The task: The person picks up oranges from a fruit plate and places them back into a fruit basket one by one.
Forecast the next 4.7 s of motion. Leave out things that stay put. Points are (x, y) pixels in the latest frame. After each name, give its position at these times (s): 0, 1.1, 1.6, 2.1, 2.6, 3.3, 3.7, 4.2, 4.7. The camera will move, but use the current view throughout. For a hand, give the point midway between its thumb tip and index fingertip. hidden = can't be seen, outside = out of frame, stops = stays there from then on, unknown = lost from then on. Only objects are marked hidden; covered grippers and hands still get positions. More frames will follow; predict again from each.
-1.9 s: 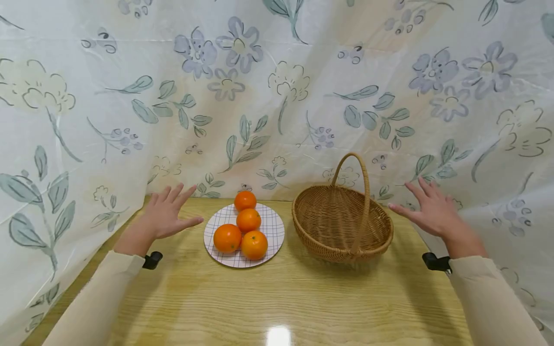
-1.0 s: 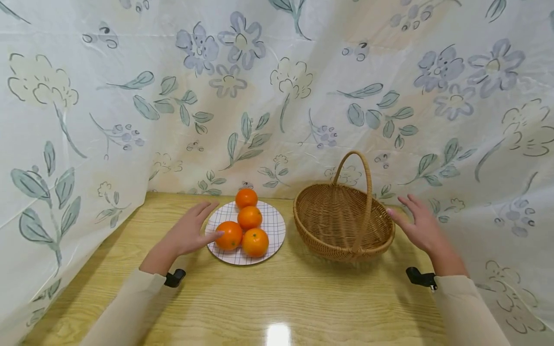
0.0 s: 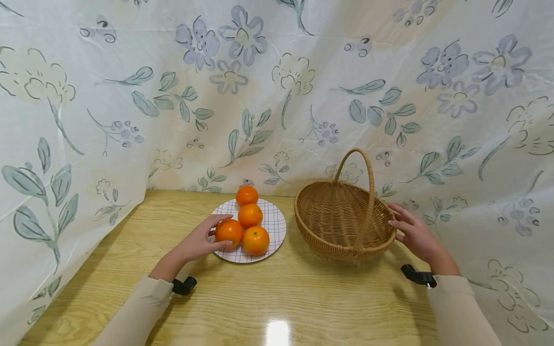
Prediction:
orange: (229, 234) (228, 234) (229, 228) (239, 217) (257, 207) (285, 198) (304, 197) (327, 192) (340, 189)
left hand: (233, 230) (230, 234) (232, 226) (243, 215) (260, 205) (290, 195) (310, 194) (332, 190) (344, 185)

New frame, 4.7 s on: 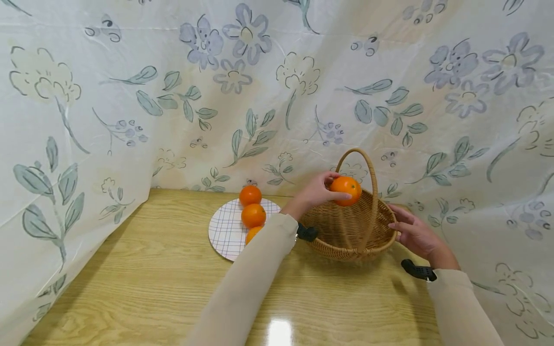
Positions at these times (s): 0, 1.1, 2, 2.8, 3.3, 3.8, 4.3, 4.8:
orange: (345, 191) (350, 205) (339, 227) stops
left hand: (349, 186) (358, 203) (354, 207) (331, 195) (311, 203) (286, 214) (268, 225) (263, 234)

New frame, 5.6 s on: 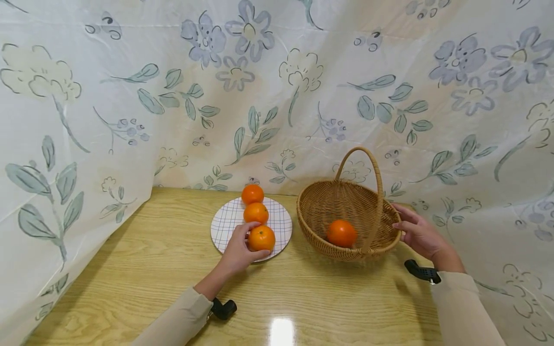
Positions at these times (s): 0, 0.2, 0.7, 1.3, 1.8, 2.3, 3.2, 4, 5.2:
orange: (261, 240) (262, 240) (264, 239) (274, 216) (292, 200) (308, 193) (339, 183) (354, 188) (344, 204)
left hand: (266, 239) (266, 239) (268, 237) (278, 214) (297, 197) (312, 188) (343, 178) (358, 182) (349, 200)

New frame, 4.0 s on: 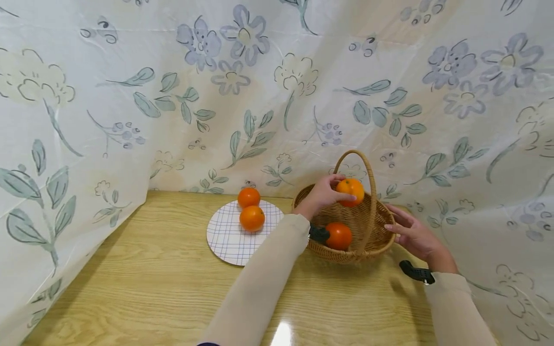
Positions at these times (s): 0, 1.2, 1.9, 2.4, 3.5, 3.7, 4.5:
orange: (350, 193) (340, 209) (348, 228) stops
left hand: (354, 188) (345, 206) (343, 200) (331, 197) (277, 202) (269, 206) (256, 213)

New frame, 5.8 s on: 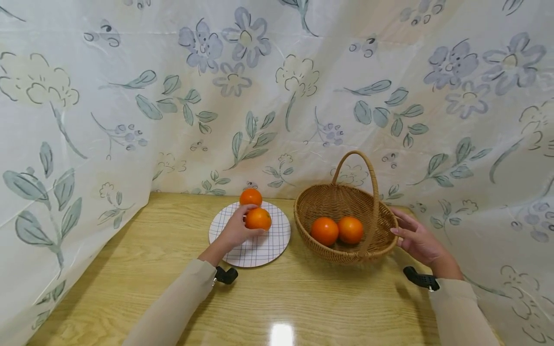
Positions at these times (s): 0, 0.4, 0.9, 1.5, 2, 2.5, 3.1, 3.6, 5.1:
orange: (258, 221) (265, 219) (276, 212) (299, 206) (311, 200) (322, 194) (334, 189) (338, 196) (348, 222)
left hand: (263, 219) (269, 217) (282, 211) (305, 203) (316, 196) (326, 189) (338, 184) (343, 192) (336, 189)

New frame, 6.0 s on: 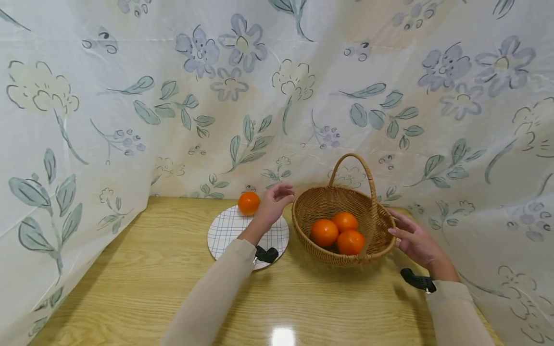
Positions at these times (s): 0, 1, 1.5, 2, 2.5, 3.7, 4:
orange: (248, 203) (248, 203) (248, 203) (248, 203) (249, 204) (253, 206) (261, 207)
left hand: (296, 192) (259, 194) (249, 194) (248, 197) (250, 200) (256, 204) (263, 206)

